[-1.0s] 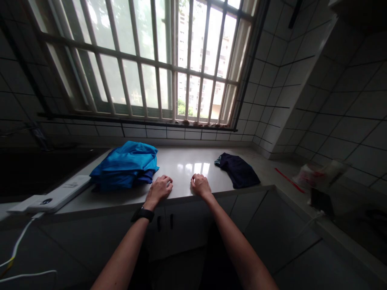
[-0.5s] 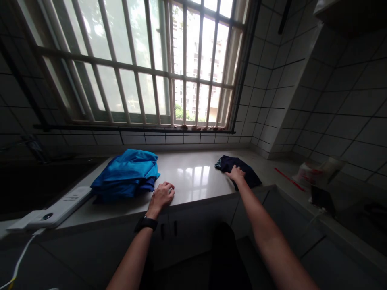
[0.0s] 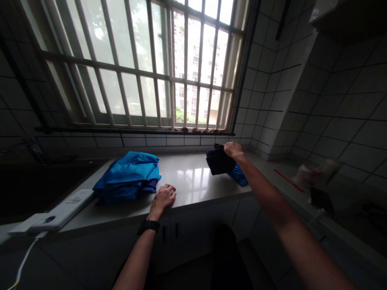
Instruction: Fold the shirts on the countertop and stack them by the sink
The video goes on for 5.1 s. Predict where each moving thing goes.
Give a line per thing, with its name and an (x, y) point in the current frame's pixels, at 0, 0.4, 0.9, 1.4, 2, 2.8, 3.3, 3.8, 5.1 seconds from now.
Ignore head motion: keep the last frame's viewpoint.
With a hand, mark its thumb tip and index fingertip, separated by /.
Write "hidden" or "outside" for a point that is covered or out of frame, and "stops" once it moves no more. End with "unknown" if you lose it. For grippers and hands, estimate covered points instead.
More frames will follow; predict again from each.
dark purple shirt: (220, 160) (201, 165) (199, 177) (198, 173) (201, 180) (196, 190) (187, 222) (191, 185) (179, 218)
right hand: (223, 144)/(224, 148) (206, 146)/(208, 150) (202, 143)/(203, 149) (209, 136)/(206, 139) (197, 189)/(198, 183) (200, 192)/(196, 191) (193, 189)/(189, 183) (191, 146)/(190, 144) (190, 192)/(185, 184)

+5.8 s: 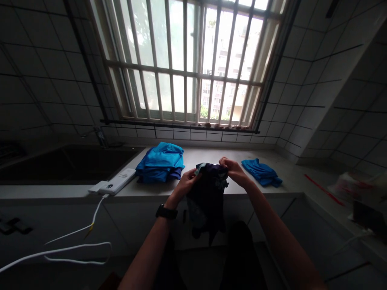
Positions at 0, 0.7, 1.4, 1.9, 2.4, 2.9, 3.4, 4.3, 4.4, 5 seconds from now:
dark purple shirt: (207, 197) (204, 198) (220, 197) (221, 185) (212, 187) (208, 192) (208, 196) (209, 194) stops
left hand: (204, 175)/(204, 177) (195, 179)/(185, 181) (192, 171)/(186, 167) (196, 159)/(195, 162) unknown
right hand: (219, 173)/(224, 171) (223, 166)/(226, 168) (236, 151)/(235, 151) (240, 146)/(244, 151) (241, 158)/(240, 157) (225, 167)/(223, 158) (219, 176)/(221, 171) (225, 172)/(225, 170) (232, 171)/(232, 169) (231, 158)/(230, 164)

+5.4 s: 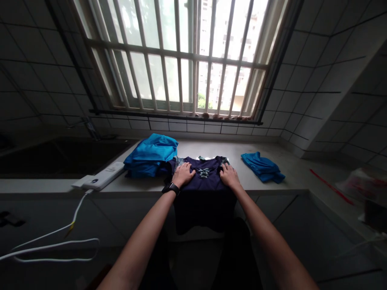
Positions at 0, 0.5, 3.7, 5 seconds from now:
left hand: (193, 171)/(191, 165) (192, 171)/(191, 168) (187, 173)/(189, 168) (189, 160)/(187, 153)
right hand: (221, 172)/(222, 165) (221, 171)/(222, 165) (220, 165)/(220, 161) (222, 159)/(224, 155)

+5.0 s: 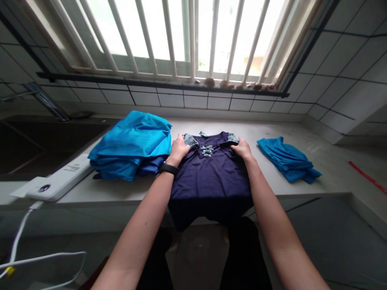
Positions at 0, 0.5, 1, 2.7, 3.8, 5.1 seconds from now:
dark purple shirt: (210, 176) (210, 176) (210, 179) (212, 184) (206, 179) (213, 179)
left hand: (188, 148)/(185, 137) (194, 144)/(195, 142) (203, 145)/(201, 145) unknown

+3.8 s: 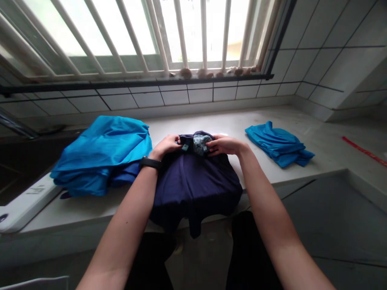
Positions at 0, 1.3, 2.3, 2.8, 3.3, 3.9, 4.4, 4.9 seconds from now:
dark purple shirt: (195, 179) (200, 178) (197, 170) (194, 175) (195, 180) (196, 157) (197, 155) (203, 159)
left hand: (187, 148)/(179, 146) (185, 151)/(183, 147) (168, 124)/(167, 125) (157, 189)/(159, 183) (164, 206)/(164, 190) (174, 159)/(182, 156) (171, 156)/(173, 155) (169, 158)/(172, 156)
right hand: (205, 146)/(202, 142) (223, 143)/(220, 140) (219, 133)/(216, 129) (235, 174)/(227, 166) (243, 177)/(231, 171) (224, 150)/(220, 143) (224, 148)/(223, 145) (240, 158)/(232, 150)

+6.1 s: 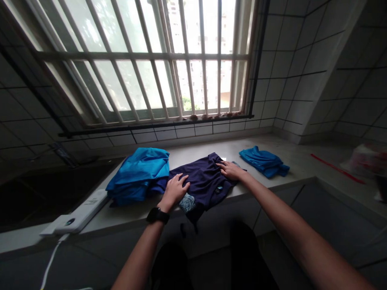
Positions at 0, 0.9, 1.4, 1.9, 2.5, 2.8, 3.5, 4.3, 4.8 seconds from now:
dark purple shirt: (202, 182) (204, 180) (204, 179) (207, 180) (204, 181) (204, 168) (199, 172) (205, 185) (183, 164)
right hand: (220, 170)/(216, 164) (232, 178)/(232, 173) (223, 162)/(220, 160) (225, 171)/(220, 170) (236, 193)/(223, 186) (229, 156)/(220, 146) (216, 169)/(209, 167) (227, 177)/(223, 168) (187, 141)/(188, 138)

